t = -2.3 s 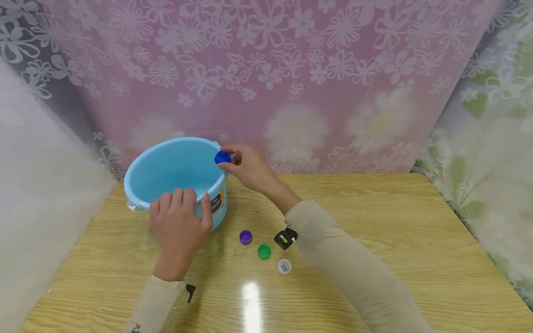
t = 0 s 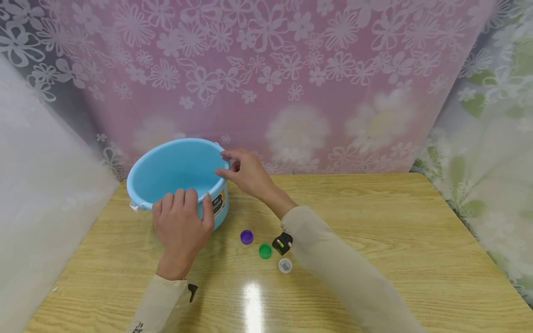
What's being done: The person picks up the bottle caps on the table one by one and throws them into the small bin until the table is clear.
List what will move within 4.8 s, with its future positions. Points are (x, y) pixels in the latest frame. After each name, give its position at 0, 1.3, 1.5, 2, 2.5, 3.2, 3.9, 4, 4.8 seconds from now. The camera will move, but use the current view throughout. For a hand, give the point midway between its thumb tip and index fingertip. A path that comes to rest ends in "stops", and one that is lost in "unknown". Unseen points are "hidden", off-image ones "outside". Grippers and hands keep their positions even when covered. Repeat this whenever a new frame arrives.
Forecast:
white bottle cap: (285, 265) (285, 265) (285, 265) (285, 265) (285, 265) (284, 265) (282, 259) (281, 254) (274, 201)
right hand: (224, 164) (274, 208) (279, 218) (285, 248) (286, 264) (288, 266) (285, 260) (285, 256) (279, 202)

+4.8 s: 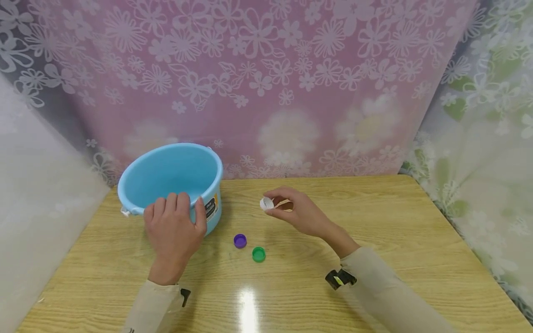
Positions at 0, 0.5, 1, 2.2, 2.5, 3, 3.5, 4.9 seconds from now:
white bottle cap: (266, 203) (253, 176) (229, 165) (212, 164) (213, 164) hidden hidden hidden
right hand: (272, 204) (259, 177) (234, 166) (217, 164) (217, 163) (218, 164) (232, 180) (264, 262)

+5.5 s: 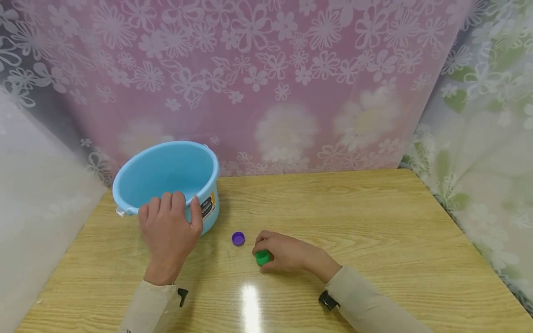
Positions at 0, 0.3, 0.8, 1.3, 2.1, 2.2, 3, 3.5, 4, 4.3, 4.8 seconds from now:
green bottle cap: (262, 257) (263, 258) (264, 250) (256, 198) (221, 156) (217, 156) (207, 160) (207, 161) hidden hidden hidden
right hand: (262, 262) (262, 263) (264, 255) (255, 204) (221, 158) (216, 158) (206, 163) (207, 163) (208, 162) (216, 162) (241, 198)

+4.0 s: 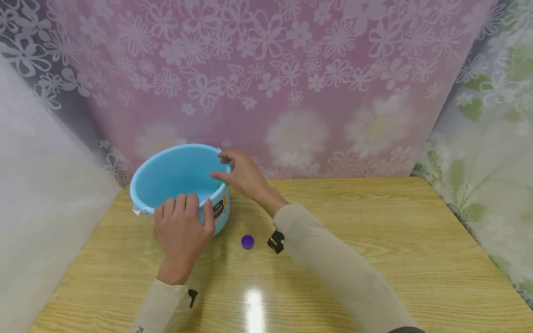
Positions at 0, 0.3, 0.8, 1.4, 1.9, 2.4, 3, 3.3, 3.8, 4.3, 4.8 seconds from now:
purple bottle cap: (247, 241) (247, 241) (247, 241) (247, 241) (247, 242) (247, 241) (247, 228) (248, 220) (253, 179) (242, 156) (227, 157)
right hand: (221, 165) (229, 165) (252, 201) (250, 243) (248, 245) (248, 245) (248, 230) (249, 221) (254, 178) (245, 157) (227, 156)

